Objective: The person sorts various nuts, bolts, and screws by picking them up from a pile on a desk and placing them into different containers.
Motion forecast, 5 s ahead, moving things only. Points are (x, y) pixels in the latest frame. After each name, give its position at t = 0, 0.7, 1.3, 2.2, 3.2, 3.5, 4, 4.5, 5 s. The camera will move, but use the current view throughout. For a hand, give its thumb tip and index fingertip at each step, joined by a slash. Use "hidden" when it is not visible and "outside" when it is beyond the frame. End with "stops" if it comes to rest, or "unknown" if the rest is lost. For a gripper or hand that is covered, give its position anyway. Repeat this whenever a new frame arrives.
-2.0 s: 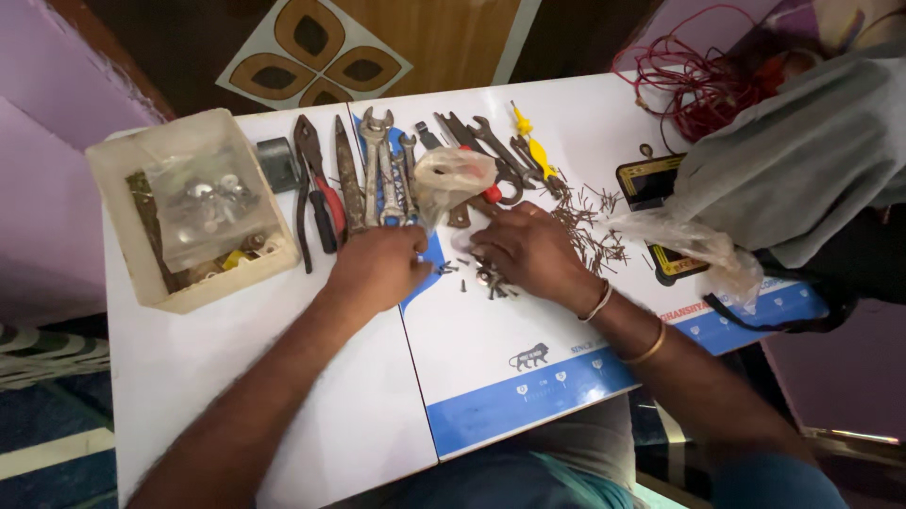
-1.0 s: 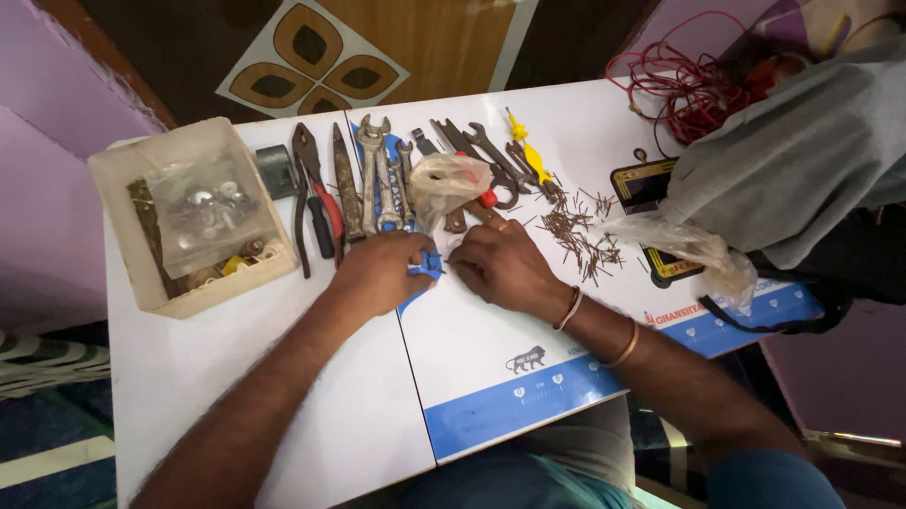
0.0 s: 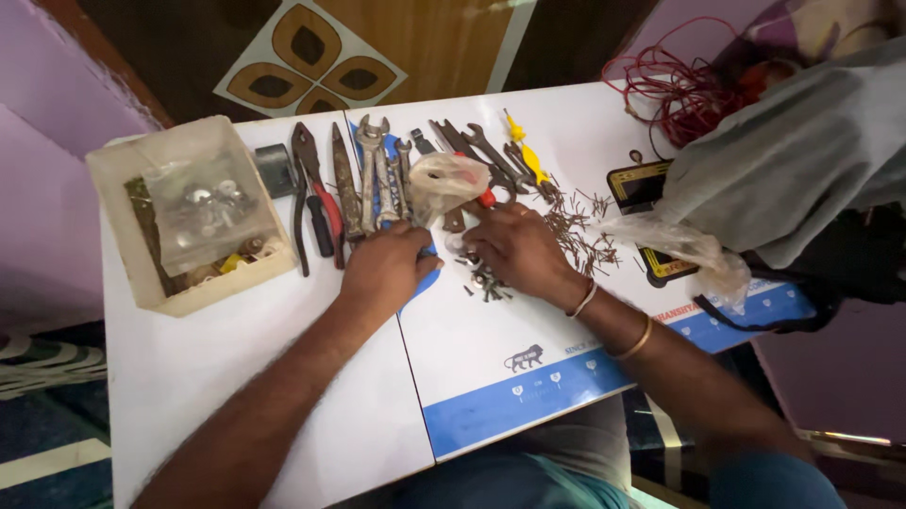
small copper-coloured cap: hidden hidden hidden (447, 256) (447, 256) (444, 258) (455, 256) (470, 261) (470, 261)
right hand: (474, 251)/(468, 242) (467, 268)/(465, 262) (466, 261)/(469, 255) (477, 262)/(467, 250) (502, 257)/(483, 247) (485, 278)/(456, 264) (489, 278)/(460, 265) (498, 264)/(488, 253) (495, 261)/(484, 247)

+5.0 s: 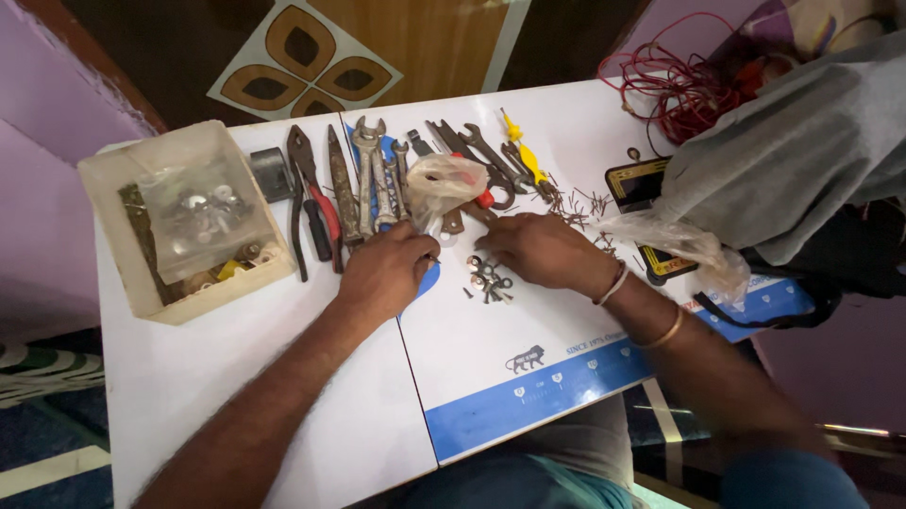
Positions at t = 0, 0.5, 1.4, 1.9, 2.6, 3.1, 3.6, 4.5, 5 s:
small dark screw: (467, 293) (467, 293) (467, 293) (467, 293) (467, 293) (467, 293) (450, 287) (440, 286) (440, 286)
left hand: (429, 262)/(434, 255) (429, 264)/(434, 257) (425, 272)/(437, 246) (452, 283)/(462, 269) (455, 279)/(457, 277) (435, 244)/(436, 236) (432, 242)/(437, 233) (442, 259)/(445, 249) (442, 257)/(446, 249)
right hand: (495, 261)/(484, 247) (482, 255)/(479, 248) (493, 271)/(484, 264) (495, 269)/(488, 261) (503, 259)/(492, 248) (489, 273)/(480, 267) (457, 295)/(460, 288) (509, 295)/(494, 275) (505, 265)/(494, 253)

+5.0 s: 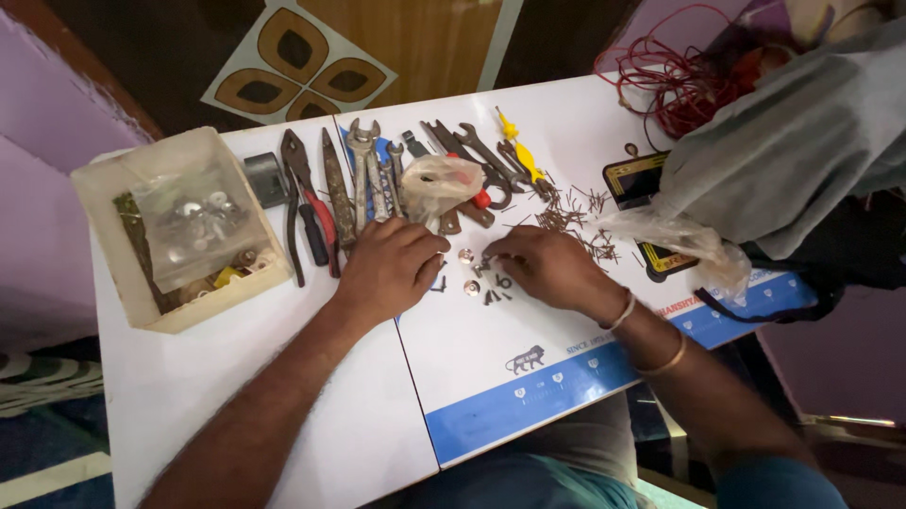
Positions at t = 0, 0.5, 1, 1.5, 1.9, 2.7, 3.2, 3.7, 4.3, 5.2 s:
left hand: (438, 260)/(442, 251) (436, 262)/(442, 252) (438, 262)/(442, 254) (440, 263)/(443, 255) (441, 264)/(444, 256) (442, 276)/(447, 266) (442, 273)/(446, 262) (439, 261)/(439, 254) (411, 226)/(412, 216) (437, 274)/(438, 269)
right hand: (502, 266)/(491, 254) (491, 274)/(480, 263) (503, 282)/(494, 271) (497, 285)/(483, 276) (510, 288)/(500, 281) (480, 313)/(470, 302) (482, 280)/(473, 272) (482, 313)/(479, 299) (457, 312)/(449, 292) (480, 262)/(474, 253)

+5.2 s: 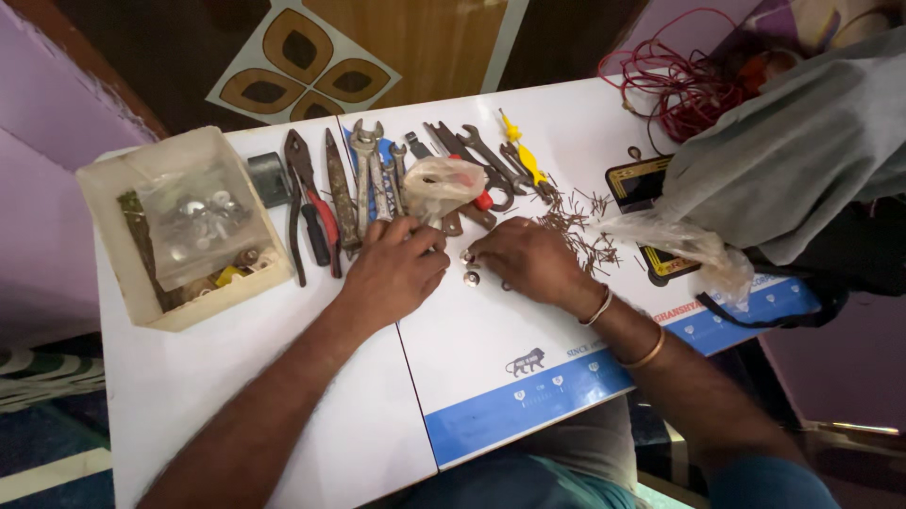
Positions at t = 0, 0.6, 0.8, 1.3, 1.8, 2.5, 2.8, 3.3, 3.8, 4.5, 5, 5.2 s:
left hand: (441, 273)/(441, 268) (428, 243)/(433, 229) (429, 244)/(434, 235) (430, 245)/(436, 235) (430, 247)/(435, 235) (414, 226)/(422, 209) (393, 208)/(396, 189) (464, 271)/(473, 249) (464, 263)/(459, 257) (461, 256)/(461, 244) (465, 267)/(464, 261) (459, 265)/(458, 262)
right hand: (484, 262)/(477, 253) (528, 252)/(508, 236) (526, 266)/(517, 258) (513, 252)/(500, 244) (495, 257)/(489, 249) (485, 264)/(477, 257) (474, 272)/(473, 263) (480, 254)/(469, 252) (479, 257)/(470, 247) (486, 259)/(475, 250) (478, 258)/(470, 255) (474, 261)/(468, 265)

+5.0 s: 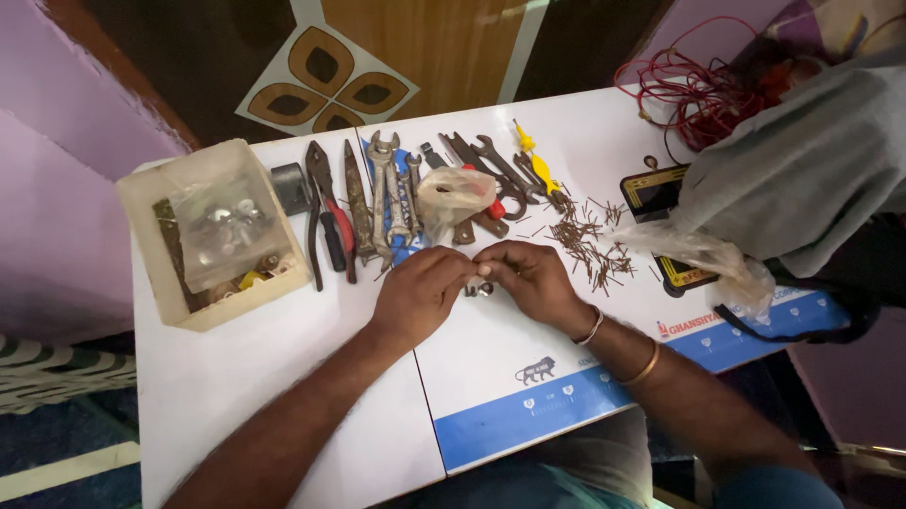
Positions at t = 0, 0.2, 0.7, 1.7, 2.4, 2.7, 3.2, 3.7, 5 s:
clear plastic bag of washers and bolts: (228, 223) (228, 223) (228, 223) (215, 215) (233, 218) (228, 215) (216, 224) (221, 209) (224, 203)
left hand: (471, 276)/(470, 270) (466, 274)/(464, 271) (462, 273)/(467, 266) (232, 270)/(266, 237) (214, 261)/(240, 243) (259, 277)/(266, 238) (203, 212)/(205, 205) (188, 216)/(192, 182) (229, 230)/(223, 224)

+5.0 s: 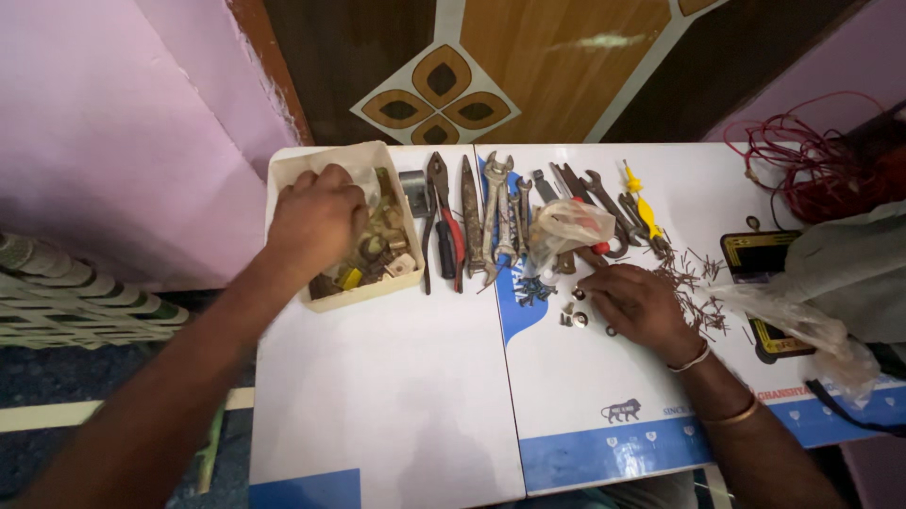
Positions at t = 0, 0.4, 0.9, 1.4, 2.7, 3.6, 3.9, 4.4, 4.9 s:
clear plastic bag of washers and bolts: (354, 191) (332, 191) (332, 191) (332, 191) (332, 191) (358, 186) (384, 221) stops
small tarnished metal fitting: hidden hidden hidden hidden (615, 320) (624, 222) (605, 193) (618, 198) (629, 208)
left hand: (359, 216)/(354, 210) (386, 194)/(383, 187) (384, 195)/(385, 195) (386, 192)/(385, 189) (599, 310)/(612, 292) (373, 225)/(372, 208) (556, 248)/(571, 221) (602, 248)/(614, 240) (587, 258)/(601, 241)
right hand: (593, 297)/(585, 286) (594, 295)/(585, 284) (590, 300)/(582, 290) (593, 301)/(585, 294) (612, 288)/(596, 278) (639, 213)/(628, 204) (618, 185)/(604, 172) (632, 200)/(620, 184) (650, 212)/(645, 196)

